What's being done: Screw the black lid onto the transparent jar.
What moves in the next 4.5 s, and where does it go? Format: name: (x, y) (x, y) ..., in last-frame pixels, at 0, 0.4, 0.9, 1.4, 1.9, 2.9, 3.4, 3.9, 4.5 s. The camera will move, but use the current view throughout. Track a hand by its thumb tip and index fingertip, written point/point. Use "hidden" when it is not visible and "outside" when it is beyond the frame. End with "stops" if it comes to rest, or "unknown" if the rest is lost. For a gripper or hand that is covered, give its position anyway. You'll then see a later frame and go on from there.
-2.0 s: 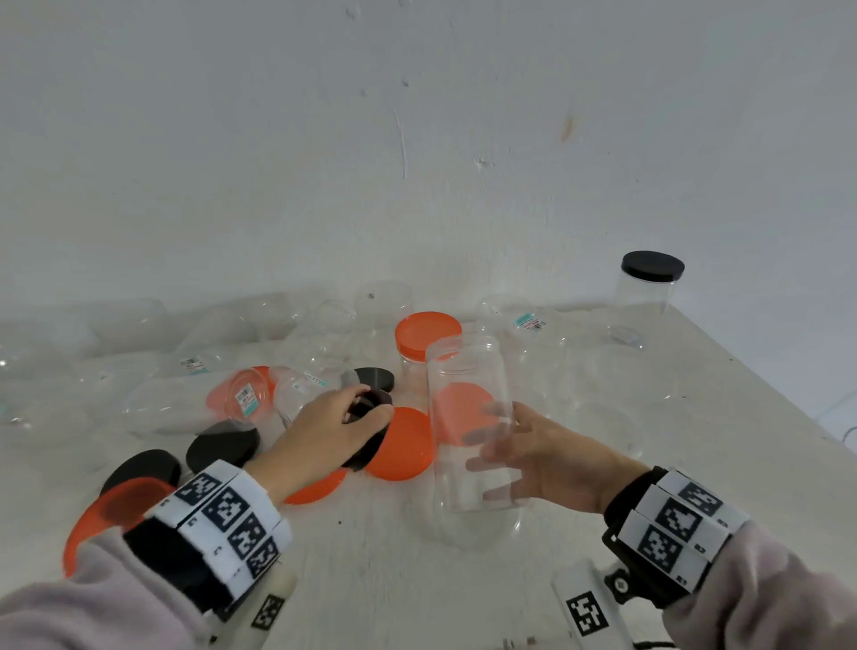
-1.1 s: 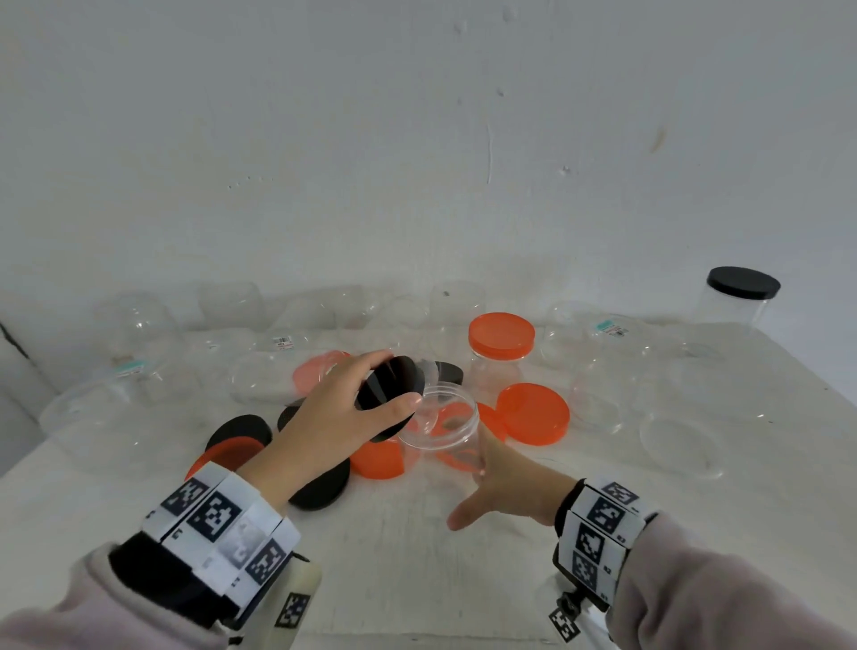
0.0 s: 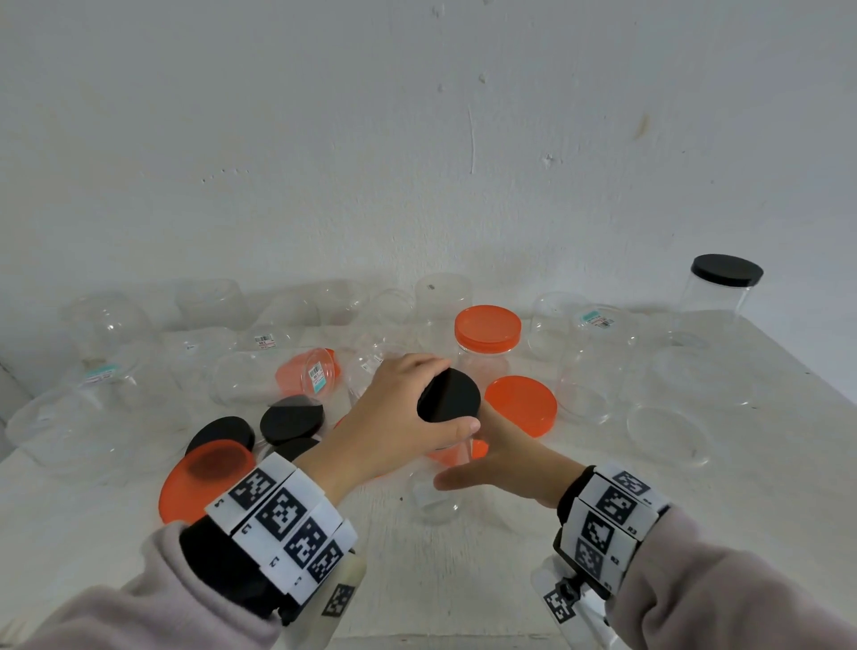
black screw lid: (449, 398) (443, 399) (427, 404) stops
left hand: (475, 418)/(453, 354) (471, 422)/(448, 353) (446, 463)/(396, 359) (448, 470)/(422, 390) stops
right hand: (432, 480)/(435, 385) (431, 480)/(436, 383) (434, 406)/(430, 314) (410, 444)/(385, 381) (408, 449)/(385, 383) (395, 447)/(397, 392) (403, 448)/(398, 396) (413, 451)/(396, 395) (423, 450)/(393, 392)

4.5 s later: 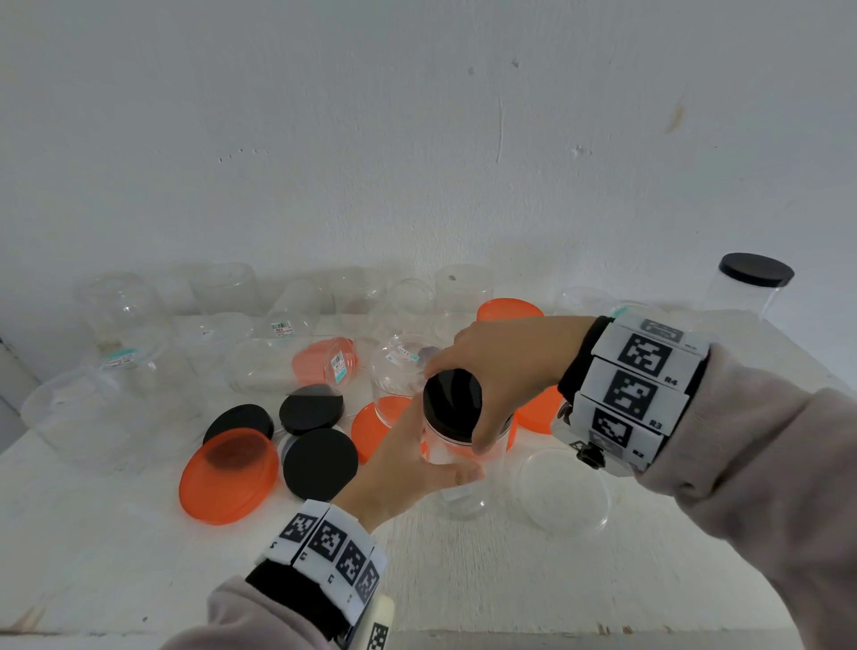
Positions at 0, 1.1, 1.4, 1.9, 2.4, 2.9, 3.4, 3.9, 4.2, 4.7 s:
right hand: (461, 446)/(426, 385) (467, 442)/(414, 375) (437, 440)/(449, 385) (433, 441)/(465, 393) (438, 438)/(465, 396) (459, 441)/(423, 380) (456, 444)/(413, 378) (468, 446)/(417, 377) (437, 446)/(453, 388) (442, 447)/(456, 392)

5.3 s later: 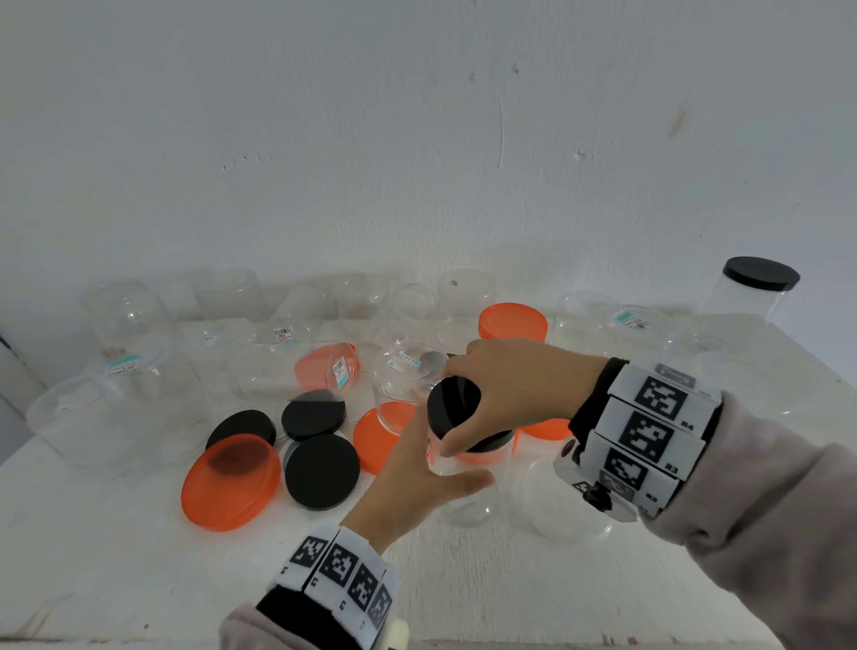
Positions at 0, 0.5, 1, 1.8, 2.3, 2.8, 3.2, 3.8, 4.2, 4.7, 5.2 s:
tall transparent jar: (469, 470) (469, 472) (468, 472) (468, 471) (469, 470) (470, 473) (500, 452) (776, 222) (689, 302) (670, 308) (668, 304)
black screw lid: (469, 414) (468, 414) (468, 413) (467, 414) (468, 414) (468, 417) (528, 404) outside (709, 270) (686, 279) (678, 264)
left hand: (492, 472)/(457, 391) (491, 473)/(457, 390) (490, 473)/(457, 392) (492, 473)/(459, 395) (491, 475)/(460, 398) (496, 476)/(460, 391) (436, 432)/(446, 370) (426, 379)/(408, 349) (434, 379)/(408, 351) (438, 383)/(410, 351) (431, 385)/(408, 354)
right hand: (434, 448)/(452, 395) (431, 451)/(453, 390) (436, 445)/(449, 382) (457, 451)/(427, 383) (455, 450)/(423, 379) (444, 447)/(429, 380) (503, 434)/(494, 371) (807, 212)/outside (696, 305)/(696, 252) (680, 304)/(677, 267) (675, 287)/(669, 263)

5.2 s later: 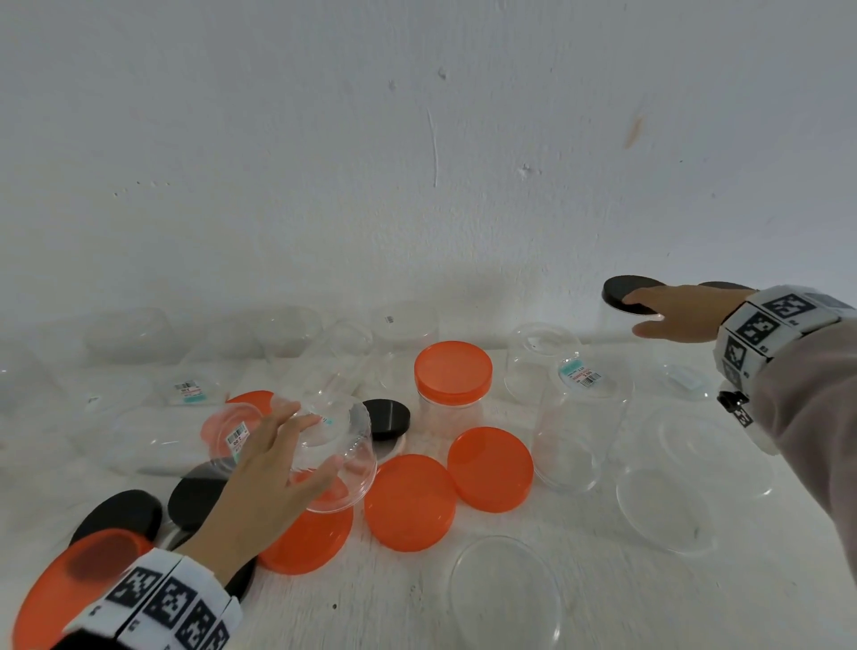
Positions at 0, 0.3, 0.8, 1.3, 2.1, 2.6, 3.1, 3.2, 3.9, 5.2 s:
tall transparent jar with label: (577, 425) (577, 425) (577, 425) (599, 431) (553, 454) (568, 484) (505, 528) (488, 540) (381, 527) (365, 582)
black screw lid: (384, 418) (384, 418) (384, 418) (370, 412) (357, 403) (388, 394) (425, 382) (426, 376) (368, 425) (377, 479)
left hand: (341, 459)/(321, 416) (341, 461)/(323, 417) (320, 483)/(306, 424) (430, 440)/(423, 406) (413, 415)/(390, 404) (400, 418)/(396, 401) (439, 391)/(410, 404) (442, 383)/(408, 405) (389, 453)/(372, 431) (389, 569)/(348, 408)
right hand: (634, 323)/(629, 292) (567, 345)/(582, 322) (560, 429)/(557, 355) (637, 428)/(649, 392) (614, 488)/(571, 505) (602, 555)/(561, 532) (516, 634)/(497, 540) (487, 648)/(476, 537) outside/(387, 519) (391, 614)/(400, 451)

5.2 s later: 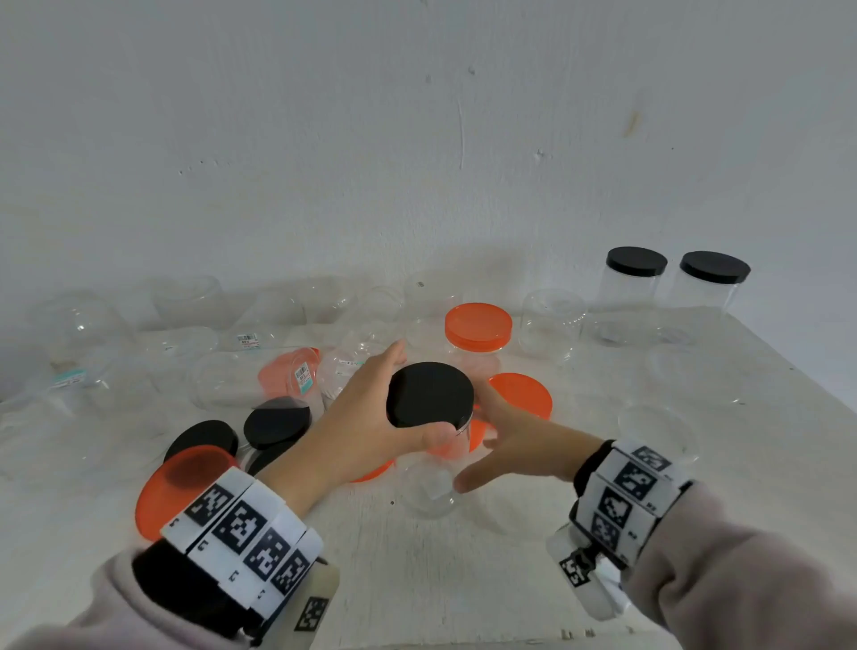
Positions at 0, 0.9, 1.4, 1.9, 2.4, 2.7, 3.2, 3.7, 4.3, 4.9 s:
left hand: (460, 430)/(412, 332) (450, 464)/(421, 390) (452, 463)/(424, 384) (452, 465)/(423, 386) (455, 462)/(419, 379) (454, 465)/(426, 387) (454, 464)/(426, 389) (459, 461)/(425, 383) (458, 463)/(424, 384) (458, 461)/(429, 379)
right hand: (450, 485)/(446, 375) (413, 440)/(381, 377) (397, 445)/(386, 369) (396, 439)/(390, 381) (383, 432)/(404, 391) (408, 441)/(377, 374) (406, 446)/(377, 377) (383, 429)/(411, 396) (403, 437)/(382, 376) (401, 440)/(388, 376)

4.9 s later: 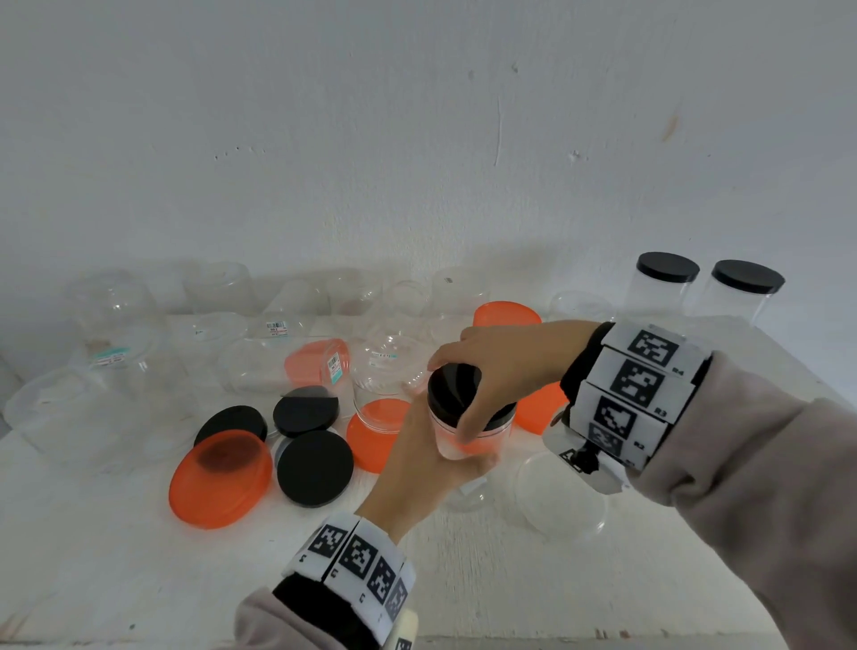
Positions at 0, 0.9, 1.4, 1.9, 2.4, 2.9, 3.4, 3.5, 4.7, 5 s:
right hand: (446, 434)/(427, 370) (445, 429)/(438, 381) (440, 424)/(446, 377) (432, 420)/(459, 380) (458, 430)/(434, 376) (495, 433)/(422, 387) (490, 433)/(421, 384) (495, 431)/(421, 388) (480, 440)/(428, 373) (470, 444)/(430, 381)

